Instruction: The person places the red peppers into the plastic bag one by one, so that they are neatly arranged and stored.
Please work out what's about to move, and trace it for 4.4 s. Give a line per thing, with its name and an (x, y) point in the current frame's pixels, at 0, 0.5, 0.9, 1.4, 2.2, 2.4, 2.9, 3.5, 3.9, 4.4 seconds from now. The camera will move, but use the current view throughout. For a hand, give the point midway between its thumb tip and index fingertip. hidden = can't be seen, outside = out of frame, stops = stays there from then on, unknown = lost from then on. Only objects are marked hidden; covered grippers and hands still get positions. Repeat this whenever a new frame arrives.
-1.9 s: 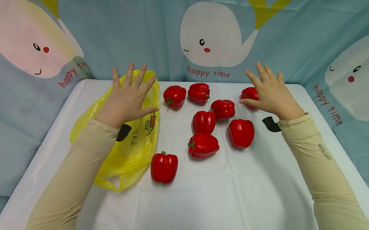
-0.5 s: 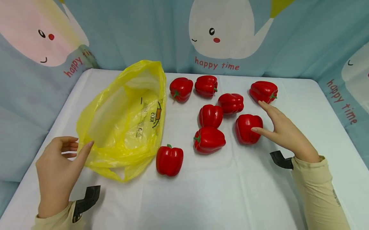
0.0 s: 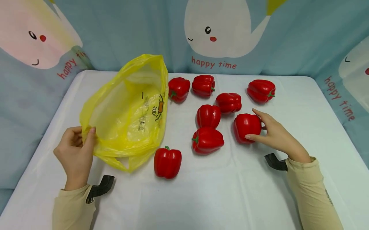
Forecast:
yellow plastic bag: (129, 114) (127, 112) (126, 114) (123, 114) (119, 115) (114, 116) (109, 101) (109, 94) (108, 96) (108, 97)
red bell pepper: (247, 128) (247, 127) (248, 126) (245, 122) (185, 120) (164, 121) (132, 120) (110, 120) (109, 123) (108, 125)
left hand: (84, 130) (80, 129) (78, 130) stops
right hand: (247, 123) (247, 121) (248, 119) (245, 115) (182, 115) (162, 116) (127, 116) (103, 117) (102, 121) (113, 119)

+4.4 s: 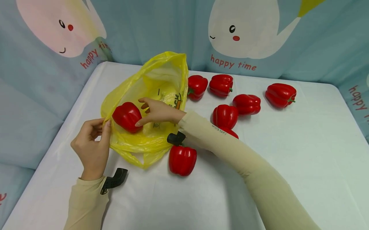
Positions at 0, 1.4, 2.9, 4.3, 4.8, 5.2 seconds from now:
yellow plastic bag: (150, 91) (150, 108) stops
right hand: (132, 112) (181, 149) (182, 158) (179, 165) (179, 166) (178, 159)

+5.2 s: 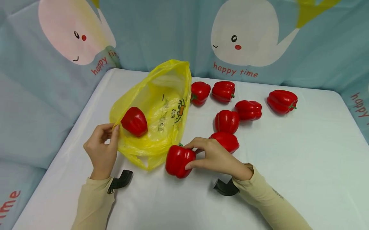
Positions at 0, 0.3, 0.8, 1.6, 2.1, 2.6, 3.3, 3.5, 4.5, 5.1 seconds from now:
yellow plastic bag: (155, 114) (155, 113) (155, 111) (156, 111) (156, 111) (151, 107) (150, 109) stops
red bell pepper: (180, 161) (176, 157) (164, 139) (154, 137) (150, 137) (145, 130) stops
left hand: (110, 126) (111, 126) (111, 125) (115, 125) (114, 125) (113, 124) (108, 124) (104, 124) (93, 122) (97, 122)
right hand: (180, 161) (177, 155) (165, 139) (153, 136) (151, 136) (146, 130) (161, 131) (170, 134) (224, 136) (224, 141)

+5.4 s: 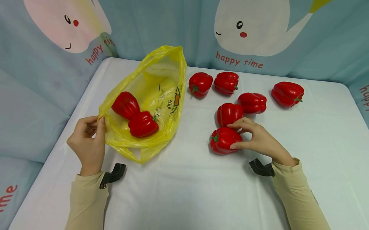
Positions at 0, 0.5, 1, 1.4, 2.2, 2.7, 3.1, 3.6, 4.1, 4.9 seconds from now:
yellow plastic bag: (148, 103) (148, 104) (148, 104) (148, 104) (149, 103) (151, 107) (152, 109) (151, 111) (153, 114) (158, 113)
red bell pepper: (225, 141) (226, 142) (226, 142) (222, 141) (184, 122) (158, 101) (147, 92) (143, 92) (138, 97) (152, 100)
right hand: (226, 137) (224, 140) (223, 142) (220, 141) (183, 120) (156, 97) (145, 87) (142, 87) (142, 95) (165, 115)

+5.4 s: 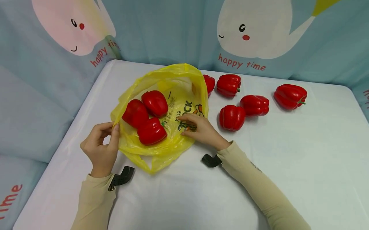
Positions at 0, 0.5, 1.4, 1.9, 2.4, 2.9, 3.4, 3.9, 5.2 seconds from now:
red bell pepper: (232, 118) (232, 118) (232, 117) (233, 118) (232, 118) (233, 117) (233, 116) (215, 110) (177, 102)
right hand: (176, 126) (218, 125) (230, 116) stops

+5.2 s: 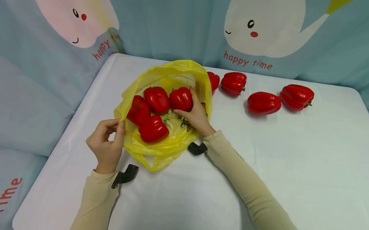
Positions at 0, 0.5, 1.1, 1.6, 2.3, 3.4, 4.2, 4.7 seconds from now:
red bell pepper: (180, 100) (181, 100) (177, 97) (174, 94) (172, 88) stops
right hand: (179, 97) (180, 101) (179, 102) (177, 102) (172, 105) (183, 114) (217, 96) (253, 85)

